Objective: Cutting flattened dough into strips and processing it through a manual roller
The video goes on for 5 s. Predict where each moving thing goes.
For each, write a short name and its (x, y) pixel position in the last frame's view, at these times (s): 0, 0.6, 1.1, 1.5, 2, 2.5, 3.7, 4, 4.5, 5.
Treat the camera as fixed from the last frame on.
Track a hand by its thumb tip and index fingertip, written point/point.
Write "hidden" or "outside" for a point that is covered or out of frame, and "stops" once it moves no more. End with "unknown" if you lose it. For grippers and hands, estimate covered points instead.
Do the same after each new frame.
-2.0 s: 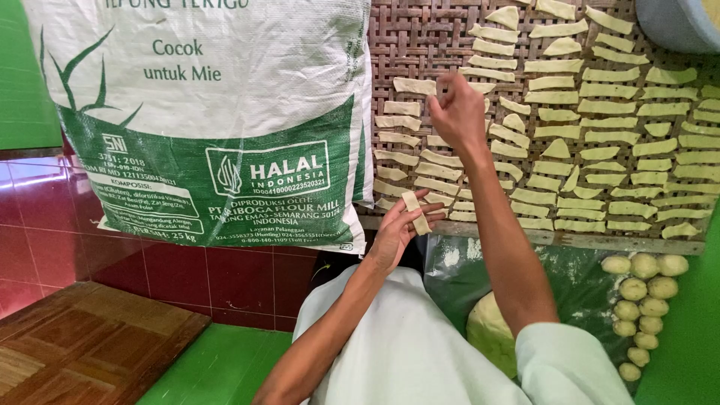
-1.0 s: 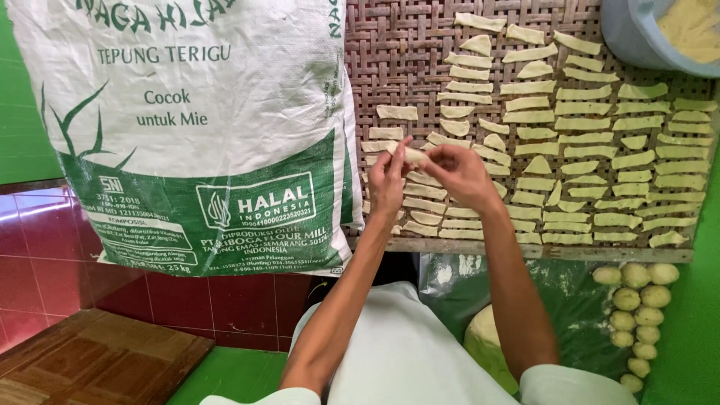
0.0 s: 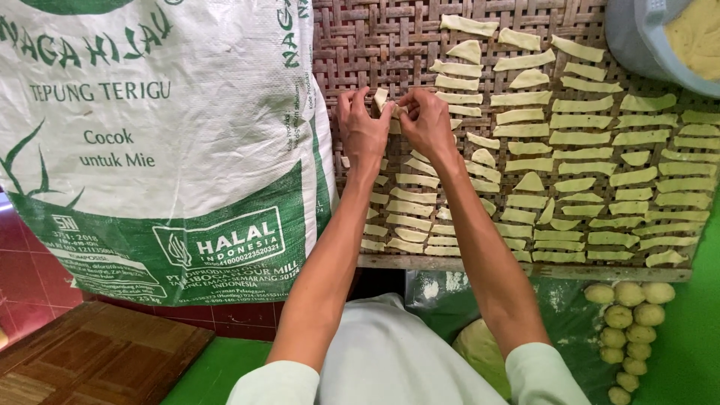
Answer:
flat dough strip: (385, 104) (386, 106) (390, 105) (385, 103) (408, 124) stops
left hand: (388, 104)/(368, 91) (362, 101)/(365, 97) (371, 99)/(368, 100) (366, 106)/(357, 95) (431, 213)/(432, 204) (424, 329)/(425, 319) outside/(435, 393) outside outside (463, 403)/(457, 385)
right hand: (403, 115)/(401, 107) (405, 111)/(404, 104) (406, 109)/(407, 100) (415, 104)/(416, 100) (449, 221)/(450, 217) (453, 338)/(452, 334) outside outside outside outside/(469, 395)

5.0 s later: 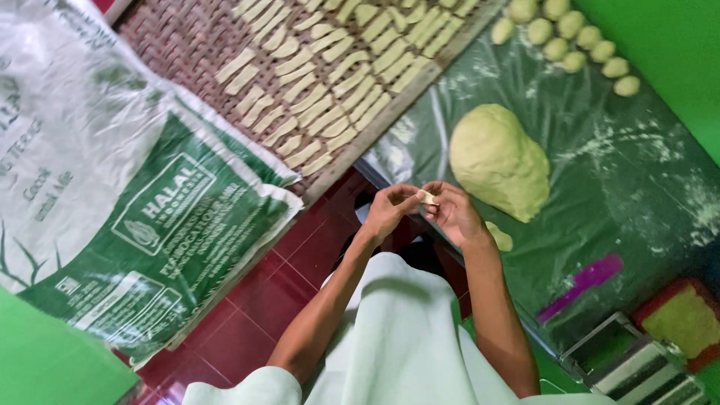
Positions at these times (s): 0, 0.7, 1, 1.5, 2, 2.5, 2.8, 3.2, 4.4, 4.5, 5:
small triangular dough piece: (428, 198) (274, 112) (247, 91) (254, 86) (246, 86) stops
oblong piece of dough: (498, 237) (498, 237) (498, 237) (498, 237) (498, 237) (498, 237) (498, 237) (498, 237) (451, 250) (450, 250) (498, 258)
left hand: (424, 195)/(421, 194) (297, 139)/(293, 136) (294, 137)/(292, 137) (288, 133)/(286, 135) (287, 133)/(284, 134) (290, 132)/(290, 130) (297, 133)/(297, 131) (335, 143)/(338, 142) (440, 247)/(432, 233) (446, 251)/(440, 234) (492, 250)/(476, 240)
right hand: (435, 198)/(425, 187) (295, 120)/(300, 115) (267, 98)/(270, 94) (270, 96)/(268, 87) (274, 68)/(270, 62) (287, 92)/(284, 89) (287, 79)/(279, 77) (329, 113)/(326, 110) (448, 257)/(463, 250) (446, 259)/(454, 253) (504, 259)/(502, 252)

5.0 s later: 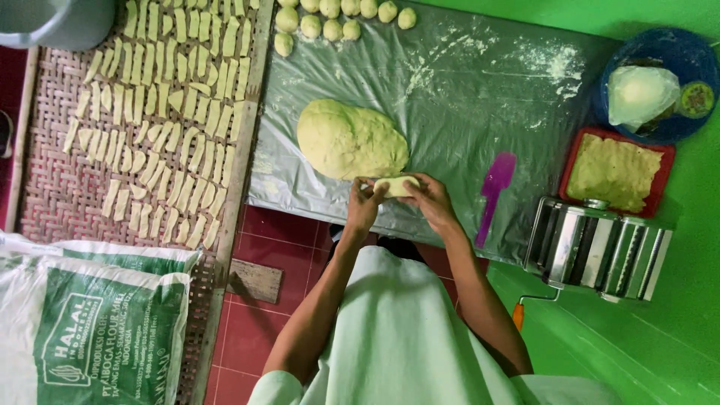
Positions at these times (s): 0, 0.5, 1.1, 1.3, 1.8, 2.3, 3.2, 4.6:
oblong piece of dough: (396, 186) (422, 168) (436, 186) (443, 198) (456, 218) (531, 257) (589, 283) (560, 226)
pasta roller crank with orange handle: (519, 315) (519, 315) (519, 315) (519, 315) (519, 315) (519, 315) hidden (442, 279)
left hand: (386, 182)/(375, 183) (421, 163)/(411, 156) (432, 181)/(430, 176) (440, 192)/(441, 186) (452, 220)/(454, 207) (509, 249)/(514, 236) (567, 284)/(591, 276) (564, 232)/(566, 224)
right hand: (405, 183)/(407, 176) (428, 169)/(428, 167) (444, 189)/(445, 190) (450, 203)/(451, 202) (466, 217)/(472, 215) (550, 264)/(553, 265) (593, 282)/(603, 284) (452, 278)/(462, 278)

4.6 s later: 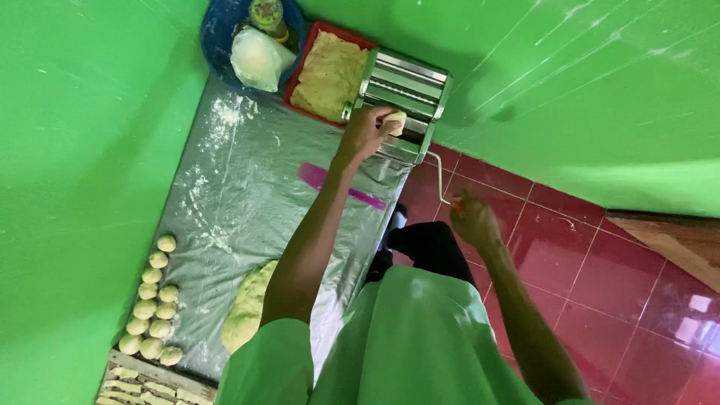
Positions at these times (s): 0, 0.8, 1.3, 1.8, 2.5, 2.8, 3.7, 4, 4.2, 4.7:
oblong piece of dough: (395, 123) (406, 118) (400, 107) (409, 119) (408, 116) (407, 111) (398, 124) (408, 121) stops
pasta roller crank with orange handle: (458, 207) (502, 122) (463, 151) (471, 204) (505, 123) (484, 117) (466, 203) (498, 174) (515, 146) (492, 144)
left hand: (400, 124)/(395, 113) (404, 118)/(410, 109) (398, 106)/(400, 96) (406, 120)/(414, 111) (403, 115)/(416, 110) (404, 109)/(414, 101) (401, 127)/(408, 121) (366, 154)/(368, 149) (383, 165)/(380, 147) (396, 154)/(394, 149)
right hand: (452, 209)/(455, 197) (496, 123)/(500, 102) (456, 171)/(469, 147) (463, 213)/(466, 198) (494, 126)/(498, 103) (481, 119)/(485, 93) (460, 210)/(466, 197) (498, 177)/(501, 174) (515, 144)/(516, 147) (486, 144)/(493, 144)

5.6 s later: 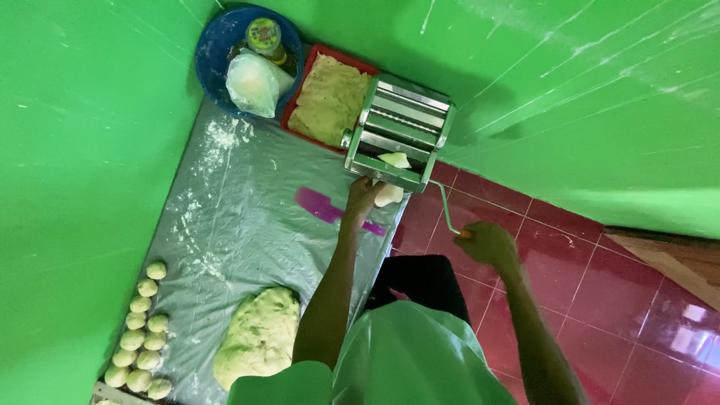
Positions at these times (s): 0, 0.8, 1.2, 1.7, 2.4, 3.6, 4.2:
oblong piece of dough: (389, 191) (395, 202) (396, 206) (403, 214) (426, 231) (424, 239) (416, 240)
pasta roller crank with orange handle: (466, 235) (495, 162) (464, 208) (495, 259) (542, 189) (562, 259) (518, 187)
left hand: (388, 181)/(383, 181) (390, 200)/(388, 196) (396, 202)/(395, 199) (396, 209)/(393, 205) (420, 222)/(415, 224) (414, 230)/(415, 235) (401, 232)/(406, 238)
right hand: (459, 242)/(465, 239) (484, 153)/(499, 159) (458, 205)/(472, 205) (481, 249)/(486, 246) (520, 167)/(529, 173) (521, 230)/(537, 235) (508, 176)/(520, 172)

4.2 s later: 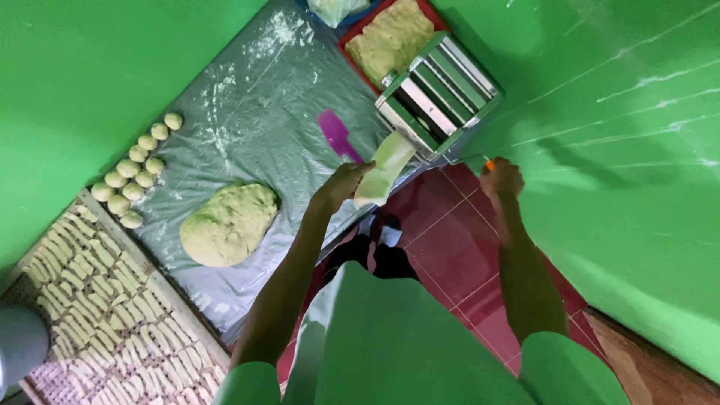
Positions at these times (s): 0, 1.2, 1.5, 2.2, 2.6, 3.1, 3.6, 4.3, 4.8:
oblong piece of dough: (385, 169) (357, 183) (362, 183) (363, 182) (358, 171) (324, 156) (282, 148) (285, 133) (283, 130)
pasta roller crank with orange handle: (491, 165) (456, 159) (456, 159) (456, 159) (456, 159) (456, 159) (456, 159) (456, 159) hidden
left hand: (374, 162)/(375, 174) (344, 177)/(353, 191) (343, 184)/(352, 197) (344, 204)/(353, 205) (353, 203)/(352, 196) (332, 190)/(334, 190) (306, 182)/(308, 183) (305, 171)/(308, 173) (307, 169)/(306, 171)
right hand: (484, 170)/(496, 172) (486, 175)/(527, 189) (445, 186)/(446, 182) (384, 147)/(361, 166) (381, 132)/(365, 143) (309, 119)/(320, 127) (260, 112)/(284, 114) (261, 87)/(274, 90) (251, 91)/(262, 84)

